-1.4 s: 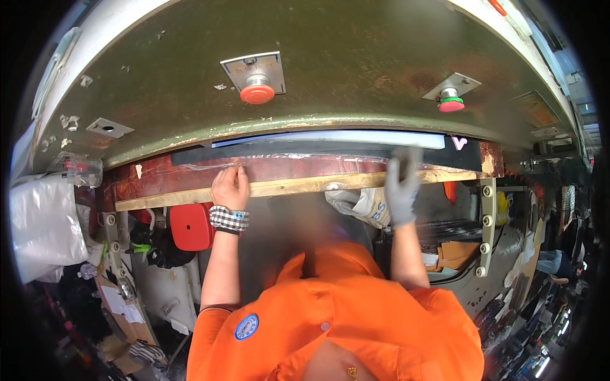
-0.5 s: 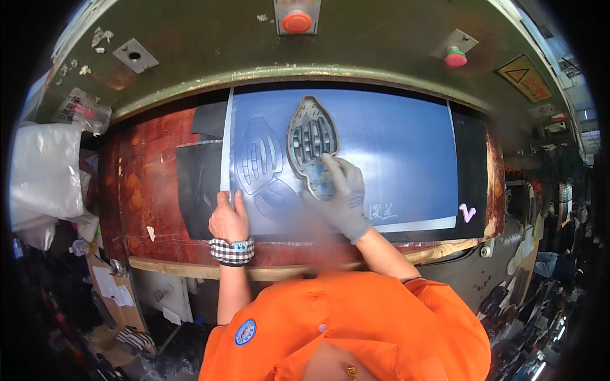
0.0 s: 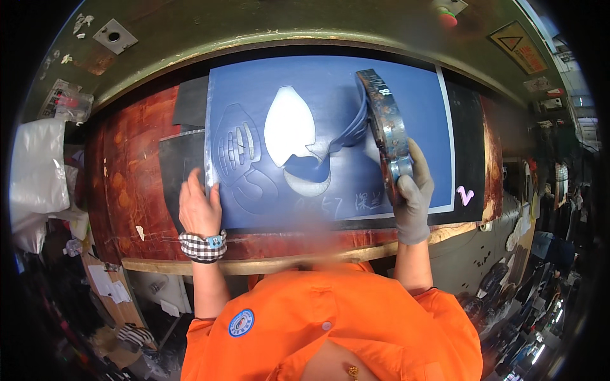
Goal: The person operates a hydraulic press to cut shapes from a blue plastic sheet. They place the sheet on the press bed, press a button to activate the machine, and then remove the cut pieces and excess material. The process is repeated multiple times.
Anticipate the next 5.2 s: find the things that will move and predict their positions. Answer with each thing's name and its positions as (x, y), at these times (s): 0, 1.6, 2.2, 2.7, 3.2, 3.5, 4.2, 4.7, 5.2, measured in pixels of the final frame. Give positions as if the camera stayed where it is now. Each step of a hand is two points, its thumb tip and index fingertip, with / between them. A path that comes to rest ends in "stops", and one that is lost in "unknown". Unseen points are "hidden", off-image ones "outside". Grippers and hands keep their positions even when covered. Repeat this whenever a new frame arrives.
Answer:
red wooden cutting board: (300, 243) (311, 129) (341, 99) (423, 119) (465, 118) (447, 112) (427, 112) (425, 113) (405, 118)
blue plastic sheet: (329, 143) (355, 73) stops
metal cutting die: (384, 133) (342, 56) stops
left hand: (217, 181)/(204, 174) (258, 132)/(257, 125) (250, 99)/(250, 102) (249, 96)/(241, 96) (400, 123)/(395, 115) (393, 125)/(389, 117) (375, 128)/(371, 121) (375, 127)/(369, 122) (409, 131)/(409, 129)
right hand: (394, 176)/(405, 139) (425, 15)/(474, 29) (430, 136)/(446, 131) (489, 191)/(488, 187) (541, 158)/(539, 155) (544, 136)/(541, 132) (542, 118)/(541, 118) (544, 122)/(541, 120) (531, 134)/(522, 124)

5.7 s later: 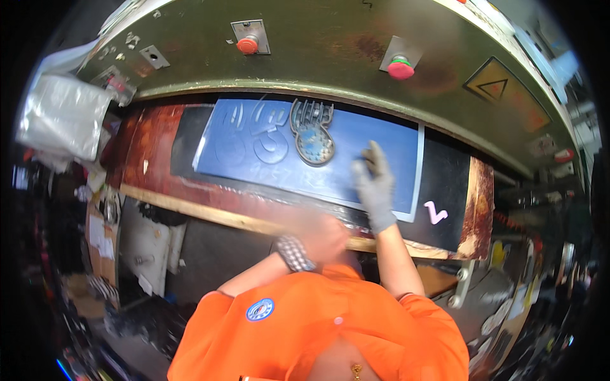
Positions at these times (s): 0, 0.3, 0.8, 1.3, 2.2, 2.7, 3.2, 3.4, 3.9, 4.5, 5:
red wooden cutting board: (286, 211) (246, 231) (246, 231) (246, 231) (295, 217) (319, 181) (317, 191) (302, 219) (286, 274) (286, 274) (299, 250)
metal cutting die: (312, 130) (313, 141) (318, 148) (369, 165) (369, 133) (369, 133) (369, 133) (369, 133) (372, 174) (401, 195) (399, 169)
left hand: (338, 236)/(339, 233) (231, 177)/(227, 159) (234, 192)/(231, 173) (231, 192)/(230, 172) (243, 195)/(248, 183) (261, 164)/(262, 162) (257, 178)/(254, 182) (255, 207)/(251, 210) (276, 203)/(281, 198) (301, 207)/(306, 200) (250, 228)/(257, 223)
right hand: (356, 164)/(373, 142) (298, 177)/(325, 146) (307, 181)/(343, 161) (354, 196)/(388, 180) (405, 146)/(436, 147) (385, 115)/(430, 113) (351, 200)/(356, 192) (362, 184)/(378, 168) (359, 219)/(387, 196) (384, 230)/(414, 205) (382, 204)/(419, 191)

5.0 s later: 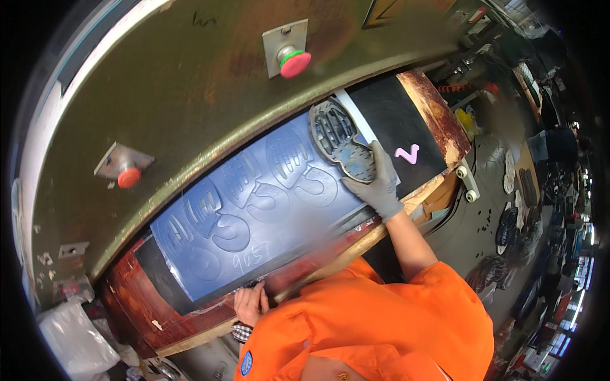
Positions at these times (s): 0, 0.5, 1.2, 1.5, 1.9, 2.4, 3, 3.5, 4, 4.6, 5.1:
red wooden cutting board: (310, 260) (276, 200) (256, 168) (268, 205) (331, 290) stops
blue plastic sheet: (262, 200) (262, 200) (262, 200) (262, 200) (255, 201) (278, 206) (320, 229) (320, 228) (314, 223) (308, 243) (302, 229)
metal cutting die: (341, 140) (334, 130) (325, 117) (320, 111) (335, 134) (416, 166) (447, 183) stops
blue slotted cutout pieces: hidden hidden hidden hidden hidden (363, 186) (363, 186) (360, 188) (249, 121) (322, 221) (171, 182)
left hand: (261, 289)/(261, 281) (215, 227)/(214, 220) (209, 209)/(207, 209) (236, 247)/(231, 241) (193, 282)/(182, 276) (194, 313)/(197, 317) (315, 244)/(310, 235) (386, 236)/(385, 216) (197, 160)/(222, 150) (363, 263)/(360, 249) (132, 220)/(141, 205)
right hand: (348, 177)/(374, 141) (271, 63)/(332, 27) (290, 169)/(291, 150) (314, 196)/(320, 182) (340, 168)/(356, 134) (423, 185)/(425, 163) (422, 220)/(438, 200) (400, 237)/(392, 224) (408, 231)/(390, 229) (375, 266)/(369, 252) (355, 267)/(361, 247)

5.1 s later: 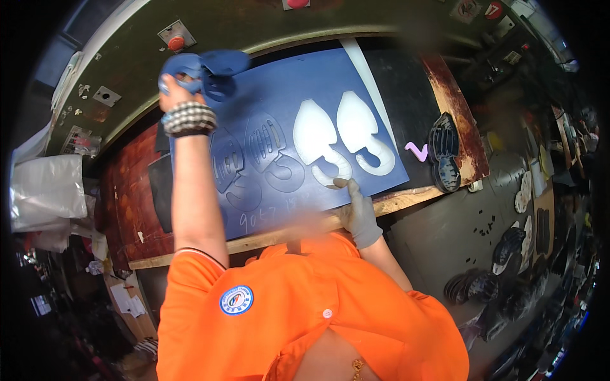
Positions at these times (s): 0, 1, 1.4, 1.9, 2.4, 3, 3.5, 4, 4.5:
blue plastic sheet: (291, 143) (274, 141) (265, 142) (272, 148) (272, 144) (270, 146) (256, 139) (269, 143) (273, 140)
blue slotted cutout pieces: (205, 73) (234, 121) (237, 122) (261, 131) (232, 117) (226, 112) (277, 144) (276, 176) (287, 217)
left hand: (167, 76)/(177, 74) (206, 114)/(208, 117) (209, 115)/(215, 115) (240, 136)/(247, 135) (181, 117)/(189, 120) (174, 100)/(179, 106) (265, 174)/(265, 158) (242, 115)/(243, 102) (238, 108)/(241, 98)
right hand: (331, 205)/(340, 178) (292, 184)/(293, 180) (292, 185)/(285, 197) (268, 156)/(273, 173) (278, 171)/(284, 179) (285, 163)/(287, 170) (253, 113)/(262, 119) (260, 150)/(255, 142) (273, 214)/(273, 203)

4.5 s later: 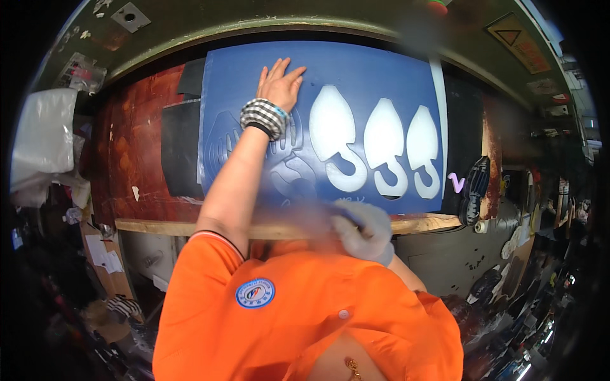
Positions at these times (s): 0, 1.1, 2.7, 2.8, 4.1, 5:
blue plastic sheet: (322, 124) (315, 128) (315, 128) (315, 128) (305, 130) (293, 127)
blue slotted cutout pieces: (329, 219) (152, 161) stops
blue slotted cutout pieces: (288, 148) (288, 148) (239, 174) (238, 173) (171, 161) (230, 155)
left hand: (297, 77)/(301, 66) (253, 185)/(245, 151) (236, 196)/(228, 174) (230, 188)/(222, 171) (162, 153)/(171, 149) (201, 168)/(197, 157)
right hand: (332, 225)/(333, 211) (320, 167)/(322, 157) (277, 189)/(270, 202) (273, 193)/(268, 205) (209, 187)/(228, 189) (231, 145)/(238, 146)

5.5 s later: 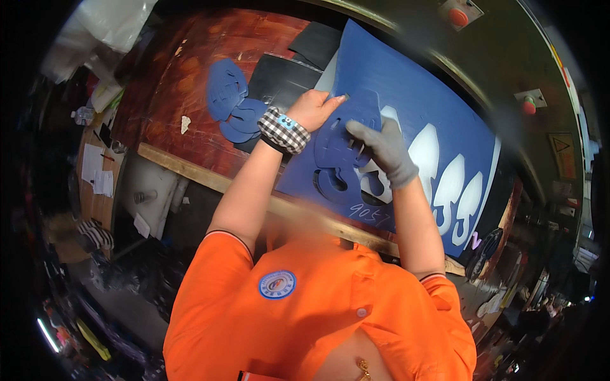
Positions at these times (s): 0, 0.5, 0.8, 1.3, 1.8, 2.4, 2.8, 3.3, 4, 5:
blue plastic sheet: (400, 138) (401, 140) (401, 145) (398, 145) (397, 119) (403, 116) (403, 116) (405, 133) (416, 161) (412, 130)
metal cutting die: (486, 253) (486, 253) (486, 253) (486, 253) (486, 253) (486, 253) (486, 253) (486, 253) (486, 253) (499, 228)
blue slotted cutout pieces: (345, 143) (318, 184) (335, 214) (404, 306) (460, 205) (414, 152) (229, 72) (258, 70) stops
left hand: (343, 98)/(326, 110) (342, 96)/(332, 115) (348, 95)/(334, 107) (340, 75)/(326, 87) (308, 90)/(288, 73) (384, 164)/(381, 131) (230, 89)/(219, 86) (314, 134)/(311, 122) (265, 156)/(263, 150) (314, 88)/(302, 74)
right hand: (350, 123)/(349, 133) (324, 196)/(310, 170) (327, 225)/(325, 203) (360, 297)/(360, 274) (485, 190)/(475, 180) (445, 142)/(428, 120) (465, 180)/(452, 168) (460, 224)/(465, 223) (449, 264)/(445, 266) (491, 230)/(502, 230)

